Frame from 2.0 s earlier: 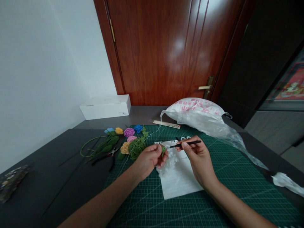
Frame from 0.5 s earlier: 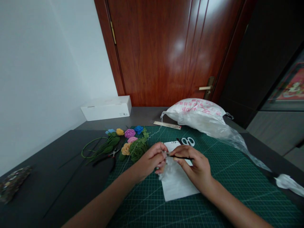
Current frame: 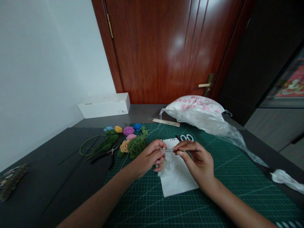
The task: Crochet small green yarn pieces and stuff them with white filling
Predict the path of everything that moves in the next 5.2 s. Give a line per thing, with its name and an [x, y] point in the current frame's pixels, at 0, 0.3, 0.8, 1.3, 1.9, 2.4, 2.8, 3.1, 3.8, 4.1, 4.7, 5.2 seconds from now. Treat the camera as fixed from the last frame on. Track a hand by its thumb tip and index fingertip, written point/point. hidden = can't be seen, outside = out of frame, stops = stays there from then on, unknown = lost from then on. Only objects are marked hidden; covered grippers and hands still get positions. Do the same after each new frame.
black tweezers: [181, 151] [182, 154] [187, 147] [184, 150] [184, 154] [187, 150] [188, 151] [186, 156] [189, 151] [189, 152] [191, 147] [190, 149]
tuft of white filling: [164, 151] [165, 152] [166, 150] [165, 151] [170, 155] [164, 152] [166, 152] [168, 154] [165, 150] stops
left hand: [166, 151]/[166, 151] [166, 147]/[166, 151] [164, 144]/[165, 149] [164, 144]/[165, 149] [171, 152]/[168, 154] [167, 150]/[165, 152] [167, 151]/[167, 153] [168, 150]/[169, 156] [166, 147]/[165, 153] stops
right hand: [178, 152]/[179, 152] [176, 154]/[177, 156] [183, 147]/[184, 148] [179, 151]/[180, 152] [174, 154]/[175, 155] [182, 152]/[184, 152] [182, 152]/[184, 153] [178, 156]/[177, 157] [184, 152]/[187, 153] [183, 152]/[185, 154] [187, 149]/[189, 149] [185, 151]/[188, 151]

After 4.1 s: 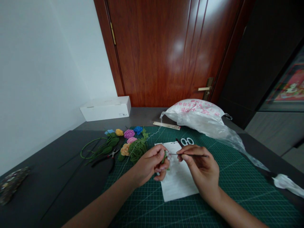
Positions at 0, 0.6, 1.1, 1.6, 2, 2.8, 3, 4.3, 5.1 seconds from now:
left hand: [166, 150]/[166, 157] [165, 148]/[165, 155] [165, 149]/[165, 156] [166, 150]/[167, 158] [167, 151]/[170, 159] [168, 152]/[170, 159] [170, 151]/[172, 159] [167, 150]/[165, 156] [165, 149]/[164, 155]
right hand: [183, 155]/[185, 158] [187, 152]/[189, 153] [186, 154]/[188, 154] [183, 154]/[185, 156] [179, 156]/[180, 157] [179, 157]/[179, 159] [178, 157]/[178, 158] [184, 154]/[186, 155] [185, 156]/[187, 155]

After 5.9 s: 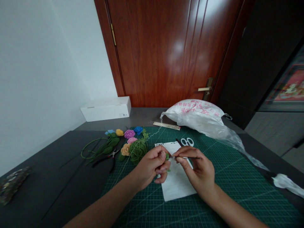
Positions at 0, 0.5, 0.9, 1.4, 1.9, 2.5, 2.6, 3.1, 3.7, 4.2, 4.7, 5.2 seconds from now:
black tweezers: [186, 157] [189, 157] [188, 158] [188, 152] [187, 150] [191, 153] [190, 155] [193, 154] [191, 152] [190, 154] [190, 156] [192, 150]
small green crocheted piece: [167, 157] [166, 156] [167, 157] [168, 156] [168, 155] [163, 152] [164, 153] [166, 155] [166, 155] [165, 154] [167, 156] [164, 153]
left hand: [168, 152]/[167, 159] [166, 150]/[167, 158] [167, 150]/[168, 158] [172, 158]/[170, 157] [168, 154]/[168, 157] [163, 147]/[166, 152] [164, 148]/[166, 152] [165, 150]/[168, 155] [165, 150]/[168, 155] [164, 150]/[167, 155] [167, 152]/[169, 158] [163, 149]/[166, 153]
right hand: [179, 158]/[179, 159] [183, 158]/[184, 159] [182, 158]/[182, 159] [182, 152]/[182, 153] [182, 150]/[184, 151] [188, 154]/[190, 153] [186, 155]/[188, 156] [188, 153]/[190, 155] [185, 154]/[187, 153] [186, 154]/[188, 155] [184, 156]/[184, 158] [191, 150]/[192, 150]

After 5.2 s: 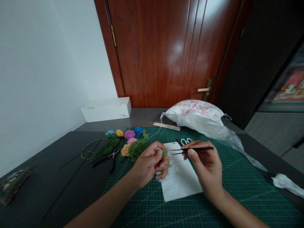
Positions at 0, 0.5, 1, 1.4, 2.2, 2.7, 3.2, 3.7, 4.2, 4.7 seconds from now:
black tweezers: [192, 150] [191, 153] [189, 156] [193, 151] [193, 153] [188, 157] [191, 151] [191, 153] [188, 153] [192, 152]
small green crocheted piece: [164, 153] [166, 155] [168, 158] [165, 153] [167, 155] [168, 158] [164, 153] [165, 155] [168, 157] [165, 156]
left hand: [164, 149]/[166, 153] [165, 150]/[168, 154] [167, 153]/[169, 156] [165, 150]/[167, 152] [165, 152]/[167, 154] [169, 155]/[171, 157] [164, 148]/[165, 153] [166, 150]/[166, 154] [168, 154]/[167, 156] [165, 151]/[165, 154]
right hand: [191, 150]/[192, 150] [188, 152]/[189, 154] [183, 156]/[184, 158] [191, 152]/[193, 152] [189, 152]/[191, 155] [181, 158]/[182, 159] [187, 153]/[189, 152] [186, 153]/[188, 154] [182, 153]/[183, 155] [189, 152]/[190, 153]

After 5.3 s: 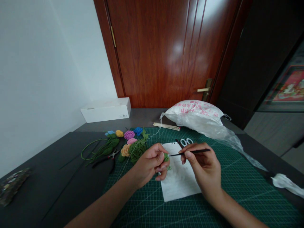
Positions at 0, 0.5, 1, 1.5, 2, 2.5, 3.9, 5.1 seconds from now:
black tweezers: [190, 153] [192, 152] [189, 153] [187, 146] [177, 151] [183, 147] [187, 145] [189, 148]
small green crocheted piece: [166, 157] [166, 156] [166, 156] [156, 146] [159, 151] [161, 153] [162, 153] [163, 157]
tuft of white filling: hidden hidden hidden hidden [168, 158] [169, 150] [170, 148] [166, 153]
left hand: [166, 153]/[166, 156] [166, 152]/[165, 155] [167, 153]/[166, 155] [158, 144]/[157, 146] [162, 147]/[158, 151] [163, 150]/[164, 148] [163, 150]/[165, 138] [162, 156]/[165, 153]
right hand: [186, 152]/[188, 154] [187, 152]/[188, 152] [185, 153]/[186, 154] [184, 144]/[186, 146] [172, 154]/[173, 155] [178, 145]/[182, 148] [186, 143]/[188, 146] [187, 146]/[189, 148]

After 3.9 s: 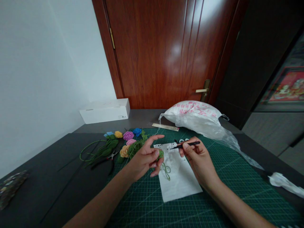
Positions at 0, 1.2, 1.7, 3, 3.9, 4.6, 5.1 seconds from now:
black tweezers: [185, 146] [188, 148] [188, 149] [189, 152] [188, 151] [185, 153] [187, 150]
small green crocheted piece: [161, 154] [162, 158] [164, 160] [164, 161] [164, 161] [166, 164] [164, 162]
tuft of white filling: [169, 148] [165, 153] [167, 155] [166, 157] [167, 158] [168, 160] [166, 158]
left hand: [162, 151]/[164, 138] [161, 156]/[164, 154] [163, 157]/[164, 155] [163, 160]/[164, 156] [165, 162]/[165, 158] [167, 166]/[167, 159] [165, 164]/[164, 159]
right hand: [184, 143]/[186, 146] [185, 146]/[187, 148] [183, 148]/[184, 151] [185, 151]/[187, 153] [187, 149]/[189, 152] [179, 152]/[180, 154] [185, 149]/[188, 151]

